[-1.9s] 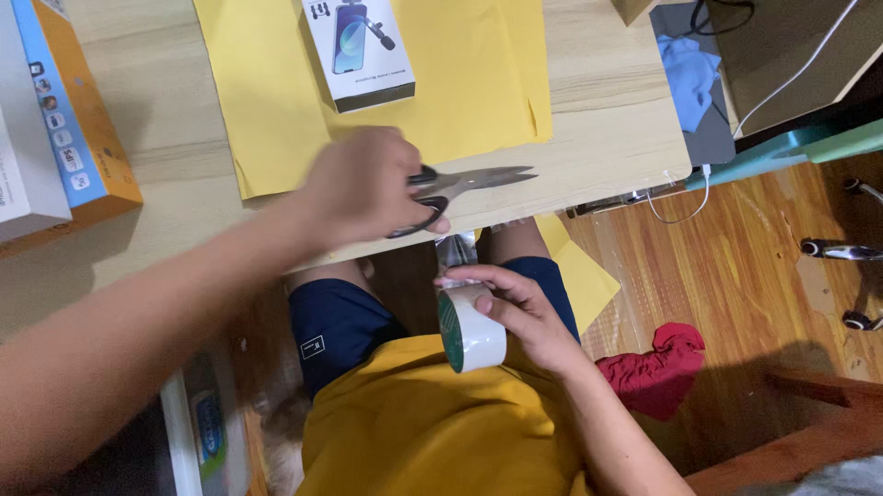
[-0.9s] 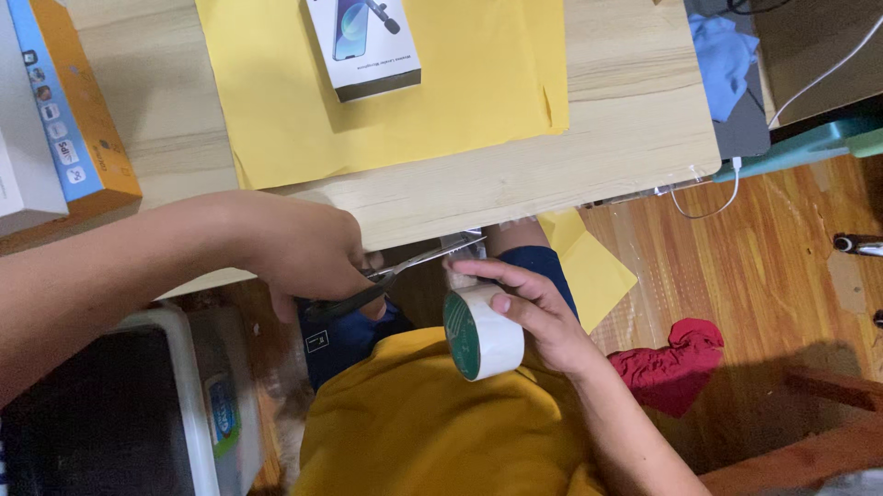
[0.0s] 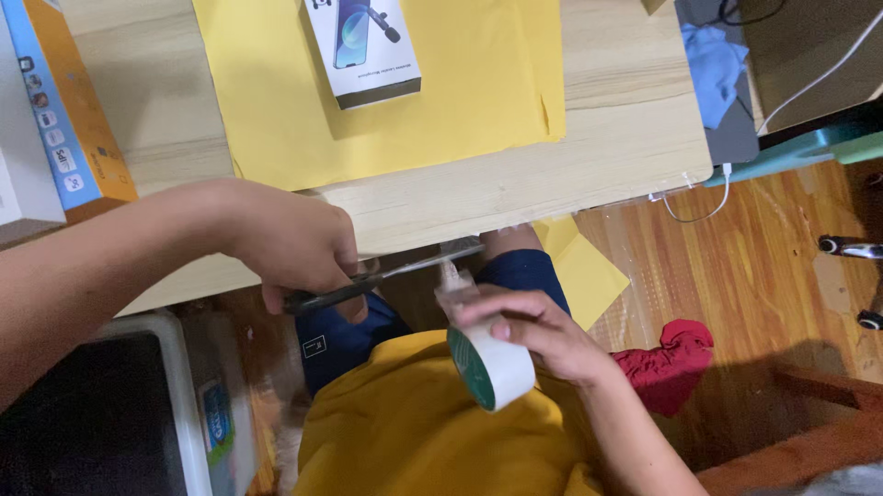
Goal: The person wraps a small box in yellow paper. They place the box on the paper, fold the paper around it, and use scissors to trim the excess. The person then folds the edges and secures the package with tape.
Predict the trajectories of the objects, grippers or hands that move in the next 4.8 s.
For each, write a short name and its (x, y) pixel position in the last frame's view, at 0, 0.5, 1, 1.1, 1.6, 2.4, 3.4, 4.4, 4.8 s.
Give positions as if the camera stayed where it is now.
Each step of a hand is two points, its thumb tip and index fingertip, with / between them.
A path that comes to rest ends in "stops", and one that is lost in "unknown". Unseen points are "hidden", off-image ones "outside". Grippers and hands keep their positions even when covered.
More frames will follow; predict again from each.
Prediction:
black-handled scissors: (375, 278) (88, 113) (178, 49) (186, 75) stops
tape roll with green core: (491, 362) (630, 158) (636, 84) (637, 71) stops
small white microphone box: (364, 44) (364, 44) (364, 44) (364, 44) (361, 62) (378, 81) (402, 91) (417, 97) (398, 100)
yellow wrapping paper sheet: (386, 90) (386, 90) (386, 90) (386, 90) (386, 90) (400, 119) (400, 119) (416, 126) (377, 134)
left hand: (366, 324)/(339, 314) (177, 148)/(158, 128) (176, 60)/(167, 99) (158, 71)/(144, 75) (387, 64)/outside (447, 129)/(348, 26) (461, 142)/(381, 44) (468, 146)/(393, 58) (402, 86)/(374, 64)
right hand: (491, 334)/(458, 320) (615, 191)/(590, 163) (566, 48)/outside (503, 77)/(521, 6) (419, 132)/(448, 63) (498, 96)/(543, 57) (508, 112)/(536, 98) (531, 93)/(547, 108) (427, 104)/(439, 93)

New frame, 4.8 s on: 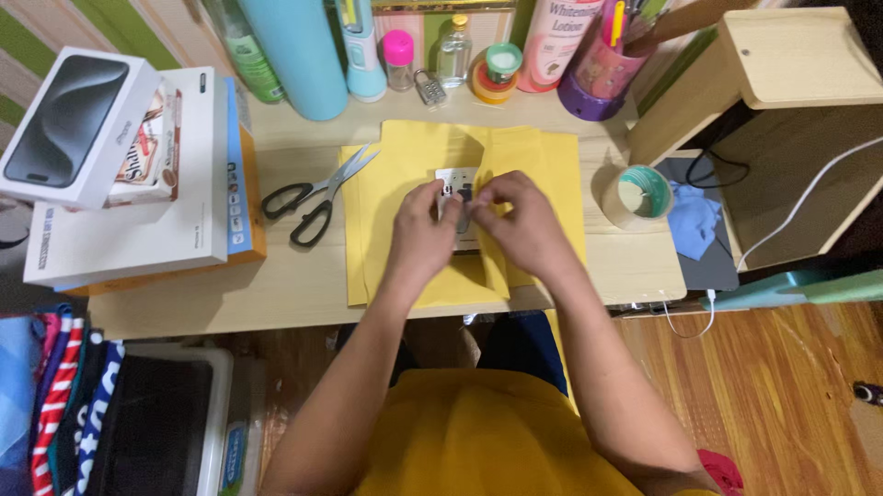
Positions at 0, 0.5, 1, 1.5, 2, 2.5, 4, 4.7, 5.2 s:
small white microphone box: (458, 204) (431, 191) hidden hidden hidden hidden (444, 219) hidden hidden
yellow wrapping paper sheet: (448, 220) (434, 214) (450, 206) (436, 209) (411, 220) (395, 224) (460, 209) (486, 194) (481, 188)
left hand: (458, 197)/(438, 182) (448, 188)/(429, 187) (461, 145)/(438, 155) (436, 138)/(419, 148) (431, 205)/(430, 213) (416, 222)/(419, 213) (452, 290)/(452, 277) (444, 245)/(460, 223) (450, 201)/(424, 174)
right hand: (475, 209)/(484, 202) (460, 229)/(449, 210) (451, 235)/(439, 193) (453, 229)/(432, 192) (455, 223)/(442, 200) (434, 231)/(437, 204) (472, 232)/(466, 216) (470, 214)/(483, 208) (482, 201)/(484, 186)

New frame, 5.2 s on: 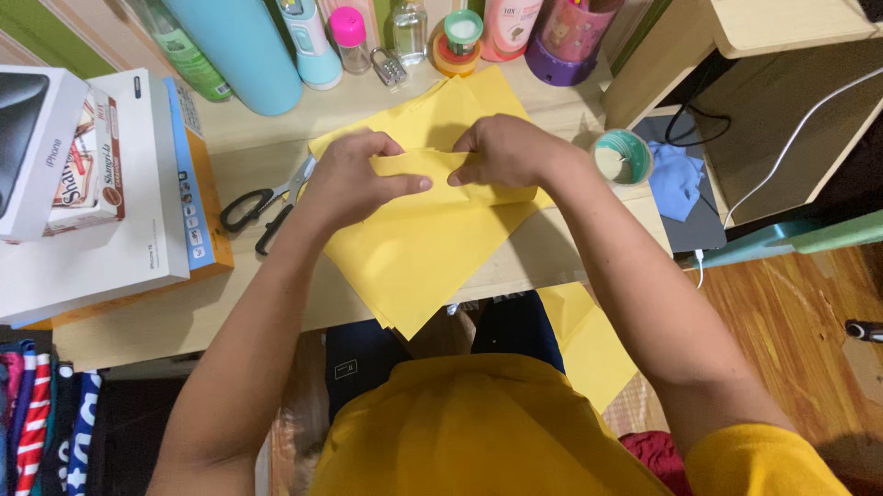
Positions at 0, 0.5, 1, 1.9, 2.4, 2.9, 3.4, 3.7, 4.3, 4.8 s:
left hand: (424, 189)/(394, 162) (425, 183)/(403, 159) (426, 177)/(398, 165) (434, 217)/(427, 226) (392, 220)/(414, 184) (389, 229)/(420, 186) (394, 231)/(439, 192) (410, 222)/(430, 179) (413, 258)/(403, 193) (403, 256)/(405, 188)
right hand: (458, 185)/(459, 169) (555, 157)/(567, 156) (516, 171)/(533, 190) (443, 220)/(455, 180) (443, 214)/(447, 173) (445, 210)/(440, 177) (459, 201)/(447, 167) (450, 210)/(442, 171) (438, 214)/(426, 179) (428, 226)/(423, 180)

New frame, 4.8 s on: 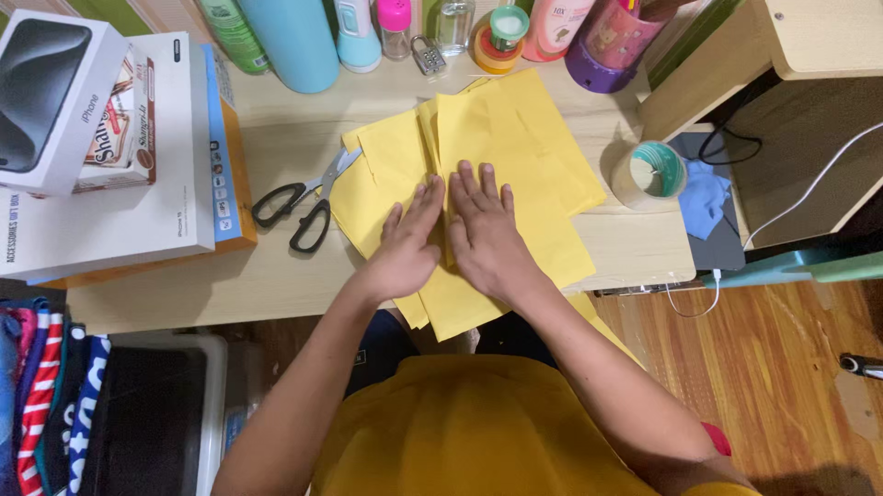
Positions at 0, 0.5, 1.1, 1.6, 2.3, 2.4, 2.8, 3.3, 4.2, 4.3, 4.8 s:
yellow wrapping paper sheet: (466, 175) (474, 181) (479, 187) (474, 187) (459, 168) (457, 162) (450, 164) (449, 161) (454, 150) stops
stack of yellow paper sheets: (466, 204) (469, 211) (474, 212) (474, 212) (456, 197) (449, 191) (453, 183) stops
piece of clear tape: hidden hidden hidden hidden hidden hidden (480, 309) (522, 318) (420, 142) (420, 143) (416, 150)
left hand: (427, 250)/(435, 182) (452, 188)/(448, 159) (438, 182)/(434, 158) (434, 183)/(428, 169) (505, 395)/(510, 388) (512, 358)/(518, 351) (484, 312)/(476, 321) (508, 324)/(513, 325) (420, 134)/(422, 140) (422, 135)/(420, 140) (421, 141)/(414, 140)
right hand: (458, 222)/(456, 176) (482, 200)/(468, 177) (443, 216)/(482, 141) (433, 215)/(464, 147) (409, 193)/(458, 122) (401, 185)/(454, 115) (402, 186)/(456, 118) (397, 184)/(452, 115) (416, 193)/(440, 111) (418, 195)/(435, 110) (417, 202)/(435, 110)

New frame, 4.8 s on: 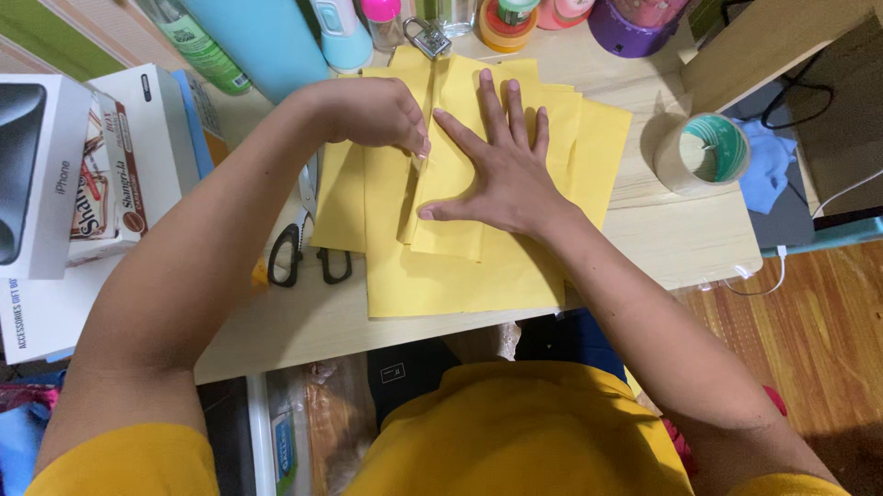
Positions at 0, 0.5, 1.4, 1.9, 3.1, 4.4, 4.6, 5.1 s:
yellow wrapping paper sheet: (461, 160) (461, 160) (462, 160) (458, 161) (486, 187) (501, 193) (508, 198) (509, 225)
left hand: (423, 154)/(415, 150) (428, 163)/(410, 148) (438, 158)/(397, 130) (444, 191)/(427, 143) (451, 233)/(455, 202) (488, 332)/(459, 217) (432, 264)/(398, 172) (424, 134)/(431, 74)

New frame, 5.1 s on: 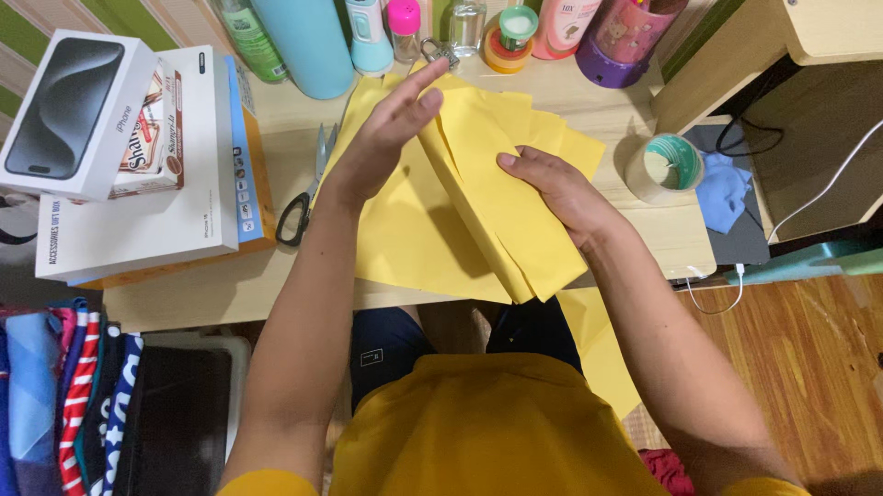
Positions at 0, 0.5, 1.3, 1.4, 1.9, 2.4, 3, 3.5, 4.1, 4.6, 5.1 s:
yellow wrapping paper sheet: (497, 190) (492, 185) (496, 174) (500, 170) (495, 168) (499, 155) (494, 155) (496, 156) (539, 141) (521, 151) (526, 151)
left hand: (433, 95)/(443, 62) (431, 81)/(466, 96) (434, 229)/(442, 190) (440, 232)/(450, 193) (461, 235)/(474, 199) (472, 227)/(486, 184) (474, 241)/(447, 148) (474, 194)/(441, 148) (453, 87)/(463, 91) (472, 282)/(501, 244) (486, 271)/(504, 236)
right hand: (504, 156)/(489, 157) (486, 151)/(467, 163) (532, 151)/(546, 134) (557, 189)/(555, 158) (524, 242)/(518, 204) (526, 227)/(524, 194) (510, 243)/(514, 174) (536, 225)/(561, 158) (589, 192)/(688, 109) (585, 94)/(520, 83) (559, 89)/(535, 92)

